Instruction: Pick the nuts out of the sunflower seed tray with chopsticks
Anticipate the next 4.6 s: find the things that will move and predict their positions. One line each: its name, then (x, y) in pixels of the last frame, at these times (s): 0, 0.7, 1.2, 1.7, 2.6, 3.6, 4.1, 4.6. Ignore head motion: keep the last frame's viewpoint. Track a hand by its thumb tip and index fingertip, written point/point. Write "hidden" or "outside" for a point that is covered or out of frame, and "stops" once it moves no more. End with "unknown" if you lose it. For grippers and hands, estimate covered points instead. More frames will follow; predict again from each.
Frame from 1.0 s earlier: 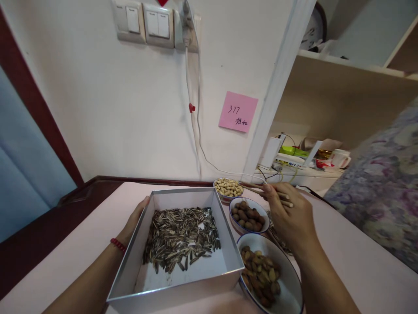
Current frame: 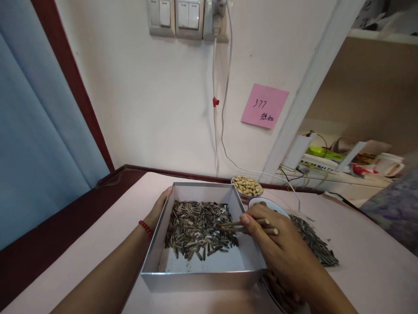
pair of wooden chopsticks: (247, 227) (246, 225) (262, 227) (383, 224) (246, 239) (253, 240) hidden hidden
right hand: (242, 214)/(249, 234) (242, 213)/(250, 234) (266, 218)/(269, 241) (393, 219)/(383, 216) (241, 227)/(250, 254) (256, 232)/(260, 258) unknown

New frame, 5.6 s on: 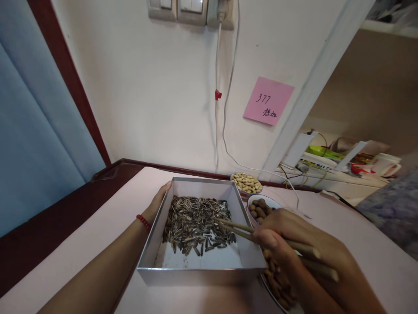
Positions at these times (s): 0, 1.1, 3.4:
pair of wooden chopsticks: (263, 237) hidden (240, 250)

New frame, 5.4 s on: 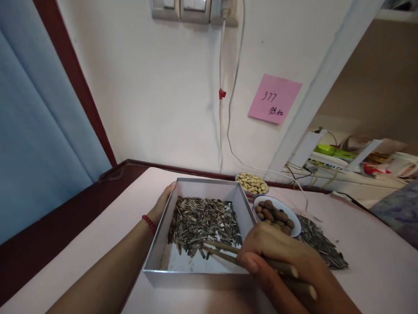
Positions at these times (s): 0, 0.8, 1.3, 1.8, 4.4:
pair of wooden chopsticks: (247, 257) hidden hidden (233, 267) hidden

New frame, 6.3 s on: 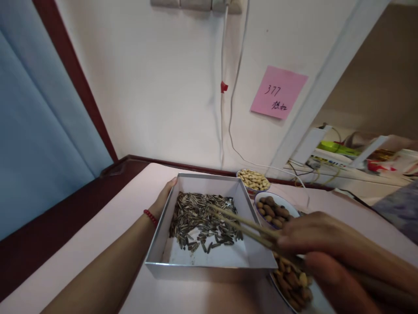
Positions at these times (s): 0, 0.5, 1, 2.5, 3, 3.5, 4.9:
pair of wooden chopsticks: (226, 245) (219, 247) (227, 245) hidden (221, 252) (214, 245) hidden

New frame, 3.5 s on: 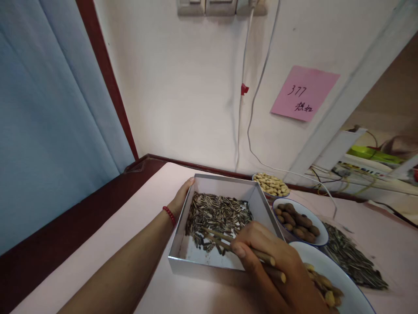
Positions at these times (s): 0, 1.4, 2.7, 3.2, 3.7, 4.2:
pair of wooden chopsticks: (238, 247) hidden hidden hidden (246, 252) (231, 248)

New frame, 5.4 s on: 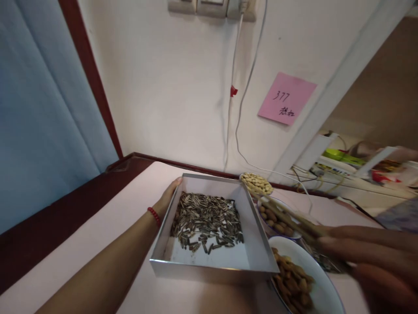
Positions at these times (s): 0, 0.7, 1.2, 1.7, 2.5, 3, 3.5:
pair of wooden chopsticks: hidden hidden (234, 235) (230, 232) (255, 227) (265, 231) (276, 234)

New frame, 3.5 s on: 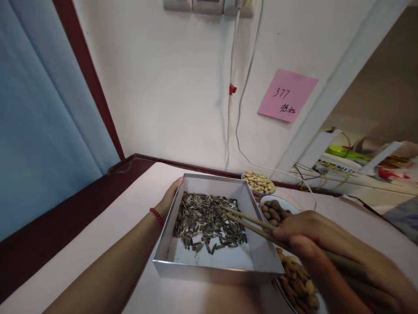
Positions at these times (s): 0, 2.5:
pair of wooden chopsticks: (278, 235) (226, 261)
right hand: (278, 235)/(269, 245) (222, 256)/(226, 282)

